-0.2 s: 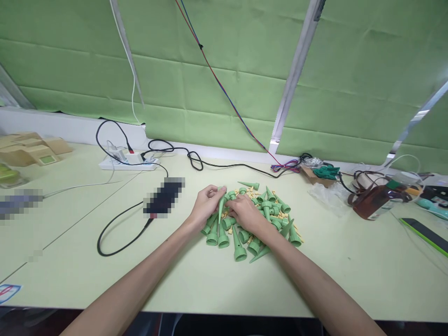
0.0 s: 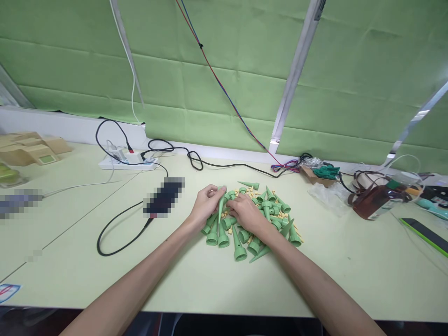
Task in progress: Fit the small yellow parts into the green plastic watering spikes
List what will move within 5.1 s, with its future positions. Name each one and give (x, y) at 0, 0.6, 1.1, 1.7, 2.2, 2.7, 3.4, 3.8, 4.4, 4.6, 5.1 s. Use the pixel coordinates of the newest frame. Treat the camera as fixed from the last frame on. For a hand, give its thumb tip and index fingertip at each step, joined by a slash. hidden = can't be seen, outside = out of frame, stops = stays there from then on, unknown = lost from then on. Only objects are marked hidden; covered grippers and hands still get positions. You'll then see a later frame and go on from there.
green plastic watering spike: (221, 205) (221, 205) (221, 205) (229, 210) (233, 211) stops
left hand: (228, 187)/(221, 196) (229, 187)/(222, 195) (229, 187)/(222, 195) (237, 194)/(233, 198) (239, 198)/(237, 201) (238, 196)/(238, 200) (237, 194)/(237, 197) (239, 195)/(238, 197) (241, 198)/(238, 198) stops
right hand: (232, 210)/(228, 211) (234, 208)/(227, 212) (233, 204)/(228, 208) (245, 199)/(244, 201) (248, 201)/(247, 201) (244, 203)/(244, 199) (244, 202)/(243, 205) stops

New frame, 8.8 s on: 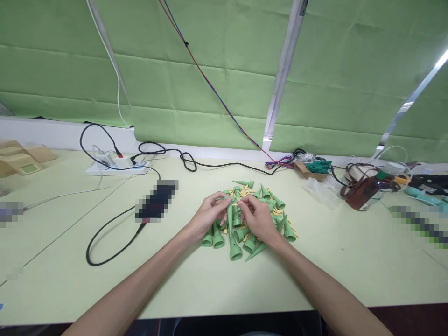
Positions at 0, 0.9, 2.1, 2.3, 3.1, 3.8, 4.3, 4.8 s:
right hand: (239, 202)/(239, 209) (238, 203)/(239, 210) (239, 202)/(244, 213) (239, 202)/(244, 213) (239, 202)/(246, 215) (239, 202)/(247, 215) (239, 202)/(246, 214) (236, 206)/(238, 212)

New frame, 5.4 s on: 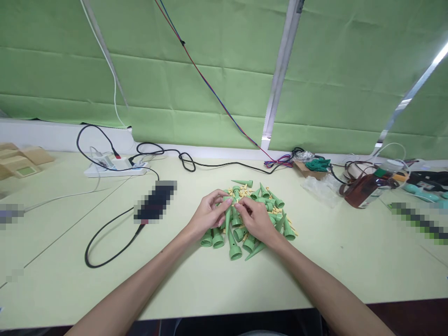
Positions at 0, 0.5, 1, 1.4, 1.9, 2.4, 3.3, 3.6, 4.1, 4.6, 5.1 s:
green plastic watering spike: (228, 215) (229, 215) (230, 215) (230, 207) (233, 199) (231, 200) stops
left hand: (235, 199)/(231, 200) (237, 201)/(232, 198) (236, 203)/(234, 197) (236, 202)/(235, 195) (235, 203)/(228, 194) (227, 191)/(226, 206) (235, 201)/(228, 211) stops

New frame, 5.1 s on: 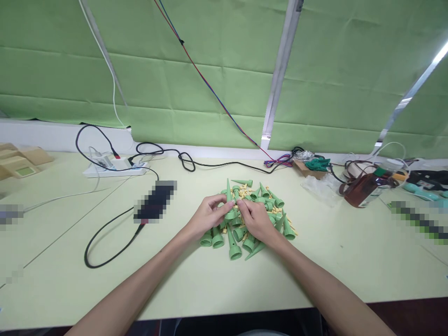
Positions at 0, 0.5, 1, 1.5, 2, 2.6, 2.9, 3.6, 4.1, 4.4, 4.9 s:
green plastic watering spike: (229, 201) (230, 201) (230, 201) (230, 201) (230, 201) (230, 201) (231, 201) (233, 201) (234, 199) (236, 199) (235, 210)
left hand: (235, 202)/(228, 211) (237, 203)/(230, 212) (237, 203)/(229, 212) (237, 204)/(229, 213) (236, 205)/(228, 213) (236, 205)/(225, 213) (236, 206)/(229, 213) (238, 207)/(234, 210) (238, 210)/(236, 196) (232, 198)/(230, 198) (233, 197)/(232, 214)
right hand: (238, 201)/(247, 216) (238, 201)/(248, 216) (238, 201)/(248, 216) (239, 201)/(248, 216) (238, 201)/(247, 216) (238, 201)/(246, 217) (239, 201)/(246, 217) (240, 200)/(244, 217) (244, 197)/(247, 213) (247, 194)/(249, 210) (243, 198)/(246, 211)

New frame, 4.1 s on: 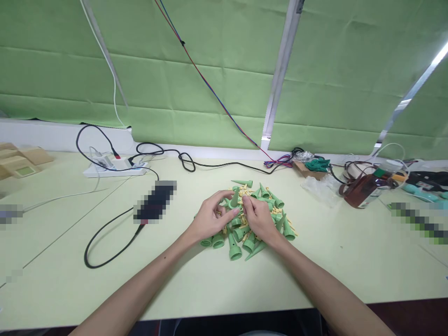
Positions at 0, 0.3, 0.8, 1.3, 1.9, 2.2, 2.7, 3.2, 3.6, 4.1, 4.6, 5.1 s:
green plastic watering spike: (234, 200) (236, 199) (235, 210) (236, 216) (236, 216) (236, 215) (235, 210) (235, 209) (234, 201) (235, 200) (232, 206) (234, 207)
left hand: (238, 210)/(236, 196) (233, 199)/(230, 198) (234, 198)/(232, 214) (236, 202)/(231, 216) (238, 205)/(230, 215) (238, 208)/(231, 214) (239, 208)/(230, 212) (238, 208)/(229, 211) (237, 206)/(231, 209) (231, 195)/(231, 210) (232, 195)/(235, 216) (234, 199)/(232, 215)

